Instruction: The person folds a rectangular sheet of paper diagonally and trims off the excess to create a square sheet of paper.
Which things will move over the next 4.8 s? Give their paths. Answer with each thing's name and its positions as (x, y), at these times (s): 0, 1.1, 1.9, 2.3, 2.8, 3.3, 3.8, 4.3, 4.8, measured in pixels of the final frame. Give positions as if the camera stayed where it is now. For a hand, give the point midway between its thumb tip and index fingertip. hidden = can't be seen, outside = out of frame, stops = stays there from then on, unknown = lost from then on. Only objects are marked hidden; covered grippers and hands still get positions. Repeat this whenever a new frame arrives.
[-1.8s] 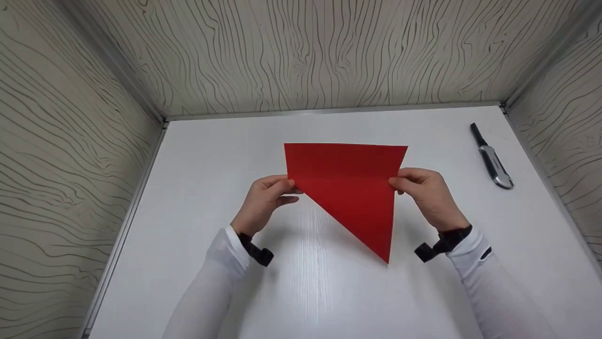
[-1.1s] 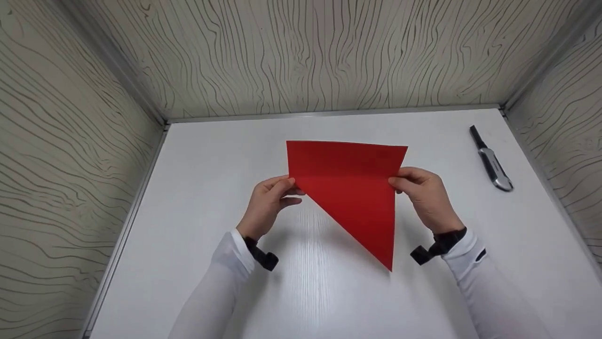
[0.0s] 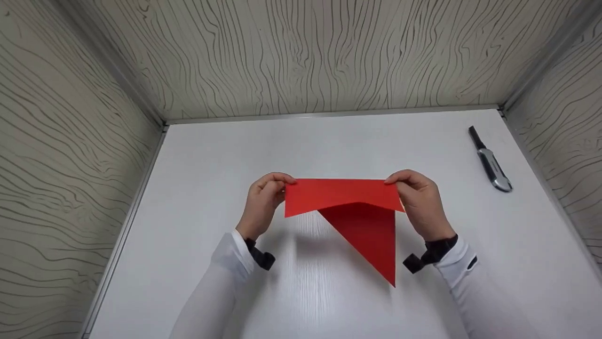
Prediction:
red folded sheet of paper: (354, 205) (348, 207) (345, 205) (342, 206) (343, 205) (339, 211) (336, 214) stops
left hand: (297, 190) (307, 195) (303, 188) (301, 189) (301, 190) (319, 209) (326, 209) stops
right hand: (395, 191) (393, 191) (383, 188) (380, 200) (379, 198) (366, 203) (359, 203) stops

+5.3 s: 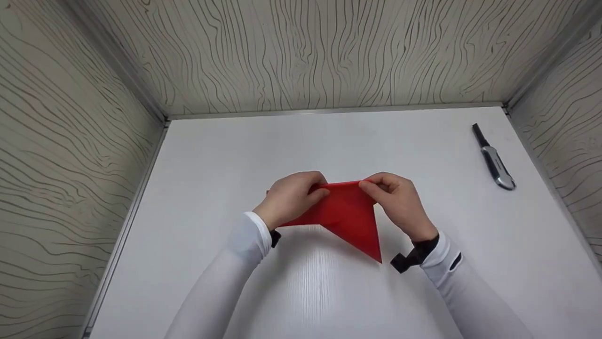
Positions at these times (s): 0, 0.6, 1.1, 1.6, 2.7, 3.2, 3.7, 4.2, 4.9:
left hand: (333, 201) (338, 200) (354, 196) (355, 199) (354, 203) (347, 203) (345, 206) (339, 206) (343, 209)
right hand: (367, 194) (370, 194) (360, 196) (359, 197) (361, 199) (360, 199) (361, 205) (363, 202) (364, 199)

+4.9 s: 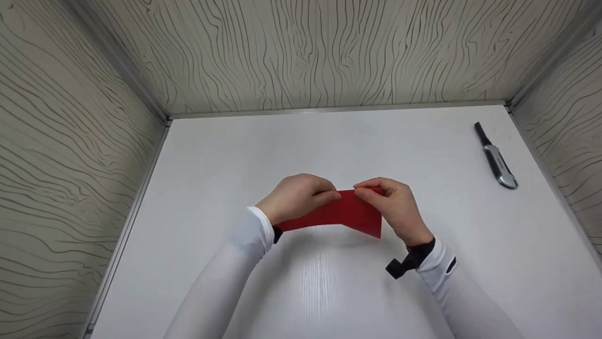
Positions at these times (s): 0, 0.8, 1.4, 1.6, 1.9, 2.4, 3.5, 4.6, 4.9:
red folded sheet of paper: (333, 211) (336, 206) (347, 204) (350, 204) (352, 202) (352, 203) (328, 207) (334, 194) (332, 196)
left hand: (344, 208) (334, 208) (325, 208) (319, 206) (316, 203) (314, 202) (344, 203) (342, 195) (339, 196)
right hand: (364, 198) (371, 197) (382, 193) (388, 192) (391, 190) (387, 192) (368, 196) (378, 190) (372, 190)

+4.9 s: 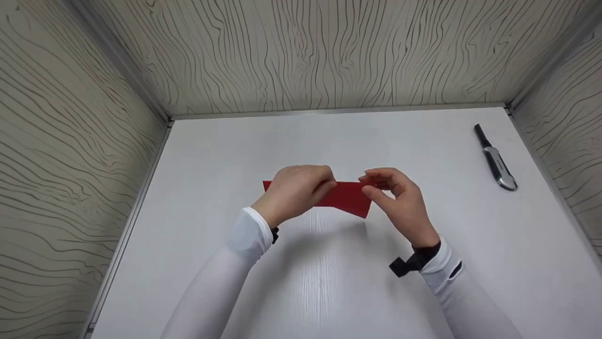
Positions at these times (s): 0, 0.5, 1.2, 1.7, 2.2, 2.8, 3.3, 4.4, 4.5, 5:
red folded sheet of paper: (332, 196) (334, 198) (344, 198) (354, 195) (353, 198) (348, 198) (345, 211) (340, 227) stops
left hand: (339, 196) (337, 199) (322, 198) (312, 194) (309, 198) (303, 191) (301, 196) (300, 215) stops
right hand: (372, 191) (369, 195) (382, 191) (394, 187) (395, 190) (399, 187) (384, 195) (376, 214) stops

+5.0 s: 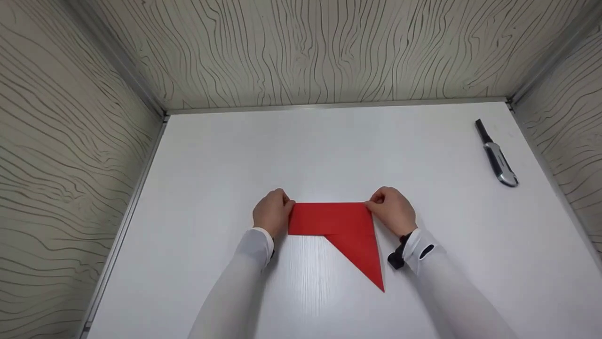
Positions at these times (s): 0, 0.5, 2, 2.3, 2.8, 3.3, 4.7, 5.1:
red folded sheet of paper: (340, 225) (340, 225) (329, 215) (325, 210) stops
left hand: (299, 213) (323, 214) (344, 234) (341, 236) (341, 240) stops
right hand: (376, 212) (377, 212) (361, 243) (352, 251) (346, 253) (346, 252) (472, 182) (498, 181)

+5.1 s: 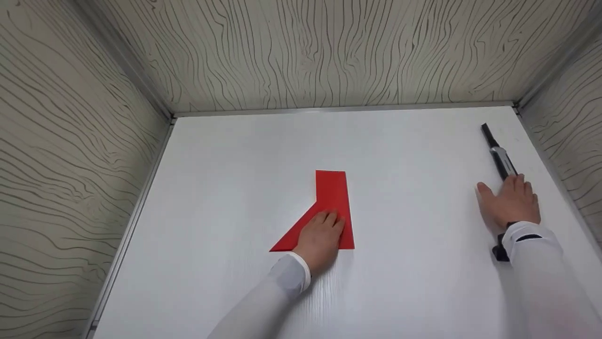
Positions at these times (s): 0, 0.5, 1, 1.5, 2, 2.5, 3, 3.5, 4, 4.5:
black and silver utility knife: (502, 161) (489, 162) (446, 168) (406, 187) (406, 194) (405, 193) (404, 194) (397, 204) (394, 227) (395, 239)
right hand: (505, 186) (493, 189) (455, 200) (423, 222) (424, 219) (414, 207) (413, 207) (405, 217) (400, 239) (400, 251)

